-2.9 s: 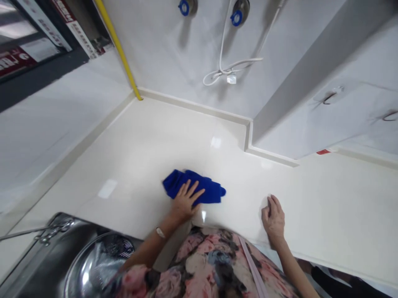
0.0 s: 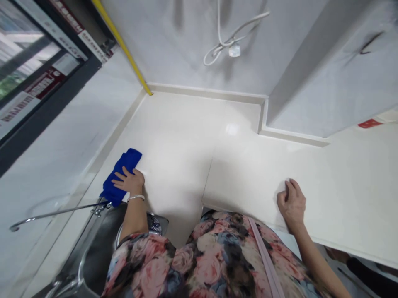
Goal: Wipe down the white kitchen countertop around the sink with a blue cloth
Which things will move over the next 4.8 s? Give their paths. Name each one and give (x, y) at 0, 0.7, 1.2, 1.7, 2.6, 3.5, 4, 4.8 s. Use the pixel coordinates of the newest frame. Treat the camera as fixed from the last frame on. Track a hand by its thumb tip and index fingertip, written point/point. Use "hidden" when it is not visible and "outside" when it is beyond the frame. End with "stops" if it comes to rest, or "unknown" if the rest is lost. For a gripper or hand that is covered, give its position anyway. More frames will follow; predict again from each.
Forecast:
blue cloth: (121, 176) (230, 169) (245, 173) (190, 137) (276, 177) (281, 179) (289, 178) (237, 166)
left hand: (134, 169)/(122, 169) (242, 188)/(242, 172) (245, 186)/(252, 177) (201, 138)/(195, 131) (278, 202)/(289, 186) (237, 160)/(234, 148) (236, 183)/(233, 170) outside
right hand: (283, 192)/(285, 180) (283, 189)/(285, 178) (301, 203)/(300, 193) (303, 209)/(304, 198) (303, 207)/(304, 196) (264, 179)/(267, 167) (270, 176)/(269, 162) (222, 174)/(218, 161)

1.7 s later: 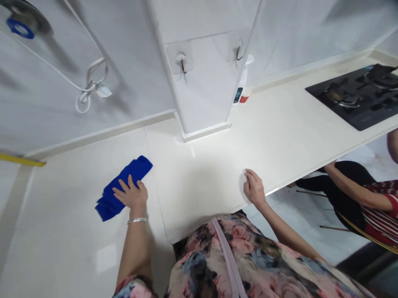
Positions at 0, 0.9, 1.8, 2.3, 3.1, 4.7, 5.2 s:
blue cloth: (124, 188) (218, 172) (222, 171) (225, 167) (185, 184) outside outside
left hand: (137, 182)/(127, 178) (231, 191)/(229, 173) (183, 178)/(175, 169) (194, 200)/(185, 189) outside unknown
right hand: (247, 183)/(243, 174) (246, 181)/(242, 173) (211, 179)/(208, 168) (214, 174)/(207, 163) (177, 201)/(167, 191) outside outside

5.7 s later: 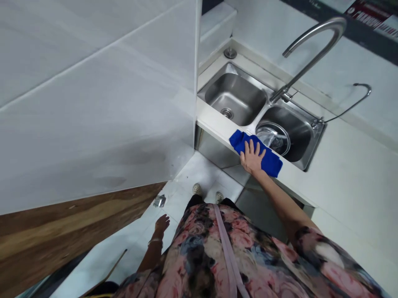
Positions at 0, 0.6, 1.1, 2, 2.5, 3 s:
blue cloth: (256, 153) (254, 153) (277, 169) (268, 157) (285, 176) (244, 142)
right hand: (242, 154)/(246, 143) (244, 160)/(242, 147) (264, 173)/(263, 159) (257, 163)/(253, 151) (272, 180)/(267, 168) (232, 141)/(231, 132)

